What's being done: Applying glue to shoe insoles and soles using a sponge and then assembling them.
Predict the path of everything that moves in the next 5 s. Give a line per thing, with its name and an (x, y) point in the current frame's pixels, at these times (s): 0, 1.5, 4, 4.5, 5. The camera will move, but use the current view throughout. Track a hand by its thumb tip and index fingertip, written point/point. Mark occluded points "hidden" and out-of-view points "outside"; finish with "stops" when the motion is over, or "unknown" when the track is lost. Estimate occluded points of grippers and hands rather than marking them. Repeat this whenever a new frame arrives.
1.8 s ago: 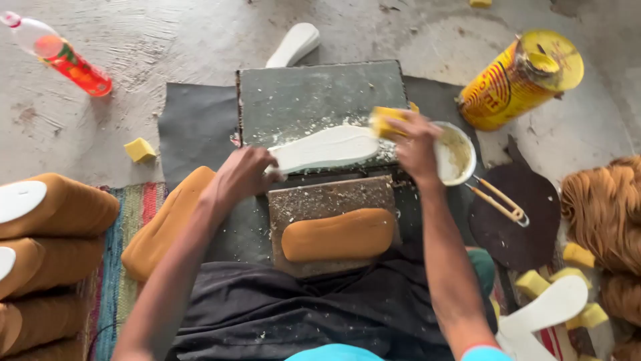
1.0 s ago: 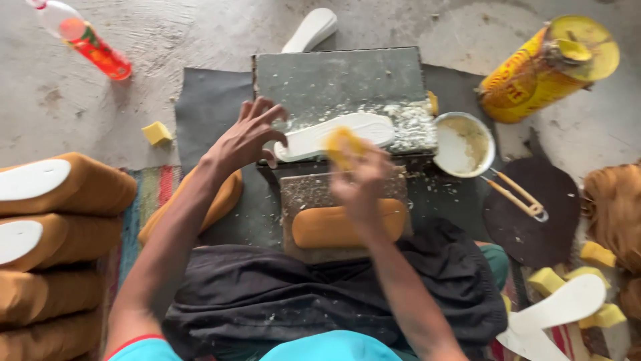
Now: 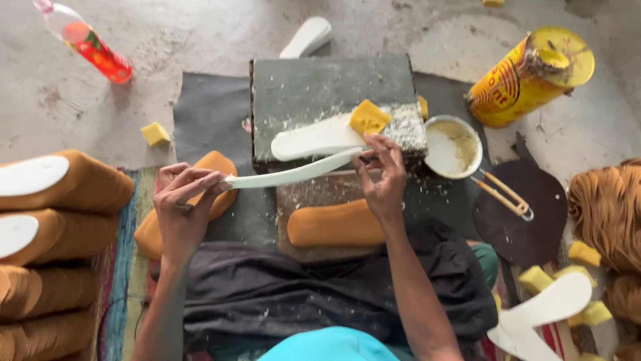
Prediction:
white foam insole: (297, 174) (344, 224) (350, 210) stops
tan sole-shaped sheet: (200, 196) (200, 196) (188, 182) (200, 193) (199, 190)
left hand: (225, 184)/(223, 173) (306, 227)/(291, 215) (162, 181)/(162, 176) (151, 224)/(148, 227) (156, 201)/(154, 196)
right hand: (355, 162)/(367, 135) (385, 235)/(369, 217) (378, 226)/(384, 221) unknown

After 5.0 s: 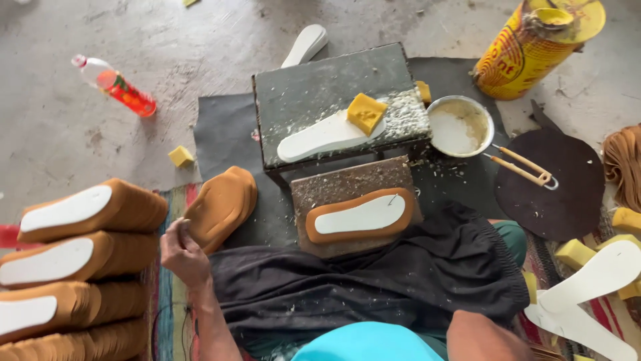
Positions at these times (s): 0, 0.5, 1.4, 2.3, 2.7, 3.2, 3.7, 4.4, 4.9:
yellow glue sponge: (366, 113) (366, 113) (366, 113) (366, 113) (366, 113) (456, 130) (425, 115) (312, 134) (306, 137)
white foam insole: (329, 134) (329, 134) (329, 134) (329, 134) (329, 134) (329, 138) (337, 132) (336, 134) (355, 141)
tan sole-shaped sheet: (218, 208) (332, 259) (358, 219) (358, 229) (349, 215) stops
left hand: (185, 221)/(183, 217) (281, 269)/(290, 251) (299, 225)/(299, 218) (312, 235)/(306, 228) (297, 208)/(287, 195) (294, 175)/(291, 160) (294, 172)/(295, 161) (299, 173)/(300, 167) (356, 128)/(380, 98)

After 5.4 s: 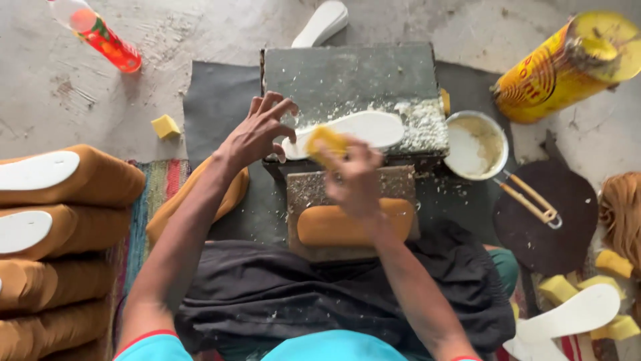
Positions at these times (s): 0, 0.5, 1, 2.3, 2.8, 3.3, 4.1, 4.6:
yellow glue sponge: (327, 145) (431, 129) (365, 132) stops
white foam insole: (346, 131) (330, 139) (295, 190) (347, 230) (347, 230) (348, 223) (347, 244) (347, 244)
tan sole-shaped sheet: (185, 204) (185, 204) (185, 204) (185, 204) (185, 204) (185, 204) (196, 216) (277, 302)
left hand: (280, 163)/(291, 144) (272, 151)/(275, 144) (211, 209)/(208, 196) (304, 232)/(289, 220) (308, 236)/(294, 225) (299, 230)/(303, 209) (159, 245)/(154, 245) (271, 285)/(283, 276)
right hand: (335, 170)/(328, 141) (425, 146)/(447, 127) (366, 181)/(378, 156) (391, 226)/(388, 220) (387, 251)/(361, 224) (381, 244)/(372, 228) (335, 345)/(326, 333) (307, 272)/(310, 235)

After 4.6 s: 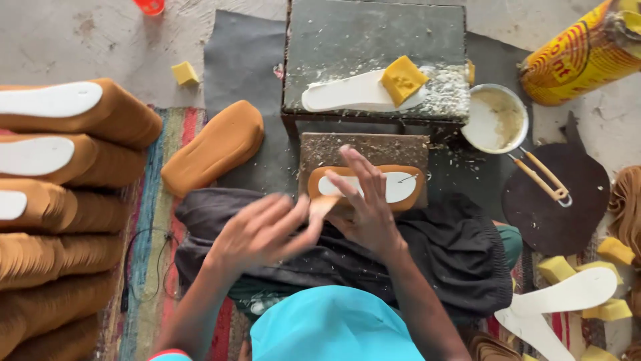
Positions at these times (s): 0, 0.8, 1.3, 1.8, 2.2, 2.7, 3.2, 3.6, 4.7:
yellow glue sponge: (403, 80) (403, 80) (403, 80) (413, 70) (377, 71) (361, 69) (366, 80) (373, 80) (427, 50)
white foam insole: (361, 92) (361, 92) (361, 92) (367, 88) (369, 84) (367, 89) (380, 84) (354, 93) (373, 86)
tan sole-shaped sheet: (320, 208) (383, 173) (370, 180) (379, 178) stops
left hand: (294, 218)/(308, 209) (312, 176)/(308, 164) (315, 180)/(309, 173) (315, 112)/(323, 103) (320, 113)/(329, 103) (328, 118)/(325, 106) (327, 120)/(320, 112) (402, 64)/(424, 36) (331, 108)/(324, 91)
right hand: (327, 214)/(338, 174) (421, 172)/(428, 164) (408, 173)/(422, 172) (411, 90)/(426, 59) (396, 94)/(381, 75) (387, 71)/(364, 70) (387, 104)/(382, 81) (370, 103)/(381, 82) (416, 72)/(426, 50)

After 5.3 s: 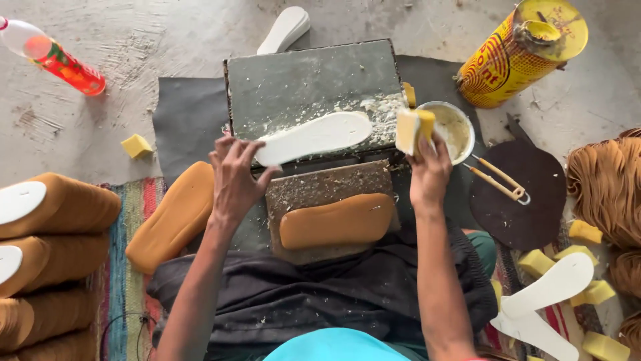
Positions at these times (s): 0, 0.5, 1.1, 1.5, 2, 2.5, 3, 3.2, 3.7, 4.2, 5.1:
yellow glue sponge: (414, 129) (339, 123) (338, 139) stops
white foam insole: (314, 137) (273, 178) (320, 246) (330, 225) (334, 231) (336, 231) (346, 226) (346, 226) (346, 226) hidden hidden
tan sole-shaped sheet: (173, 217) (173, 217) (173, 217) (173, 217) (173, 217) (173, 217) (173, 217) (180, 220) (289, 234) (347, 224) (335, 227)
left hand: (279, 172)/(266, 144) (210, 221)/(207, 211) (259, 267)/(248, 244) (277, 240)/(261, 222) (291, 238)/(278, 228) (293, 238)/(279, 227) (258, 214)/(259, 207) (184, 191)/(173, 183) (270, 240)/(273, 231) (282, 247)/(286, 234) (277, 218)/(269, 206)
right hand: (424, 141)/(429, 126) (350, 134)/(355, 114) (375, 228)/(381, 214) (381, 209)/(393, 198) (376, 226)/(371, 221) (372, 248)/(342, 227) (405, 235)/(399, 225) (450, 230)/(443, 224) (337, 249)/(361, 214) (390, 206)/(392, 198) (383, 183)/(393, 181)

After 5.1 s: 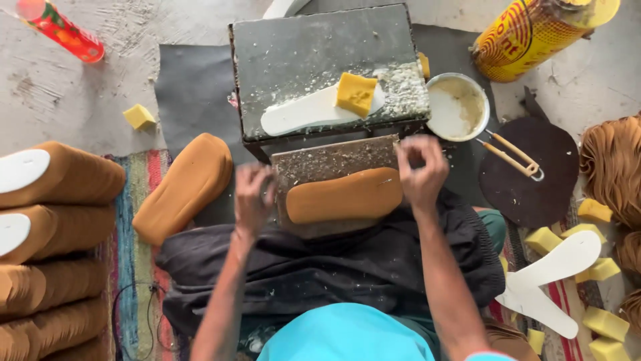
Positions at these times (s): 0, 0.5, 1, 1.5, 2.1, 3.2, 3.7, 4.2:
yellow glue sponge: (356, 93) (460, 79) (422, 71) (377, 63) (325, 85) (376, 71) (360, 91) (360, 91)
white foam insole: (319, 109) (322, 85) (325, 87) (316, 87) (317, 99) (306, 74) (317, 185) (344, 195)
left hand: (279, 179)/(272, 166) (272, 130)/(268, 116) (265, 129)/(269, 114) (262, 131)/(275, 121) (355, 71)/(380, 39) (233, 112)/(233, 99) (251, 210)/(254, 200) (290, 205)/(274, 181)
right hand: (393, 145)/(405, 143) (445, 99)/(461, 79) (414, 99)/(422, 72) (376, 88)/(357, 70) (322, 101)/(324, 79) (376, 92)/(385, 72) (379, 185)/(383, 170) (398, 179)/(407, 165)

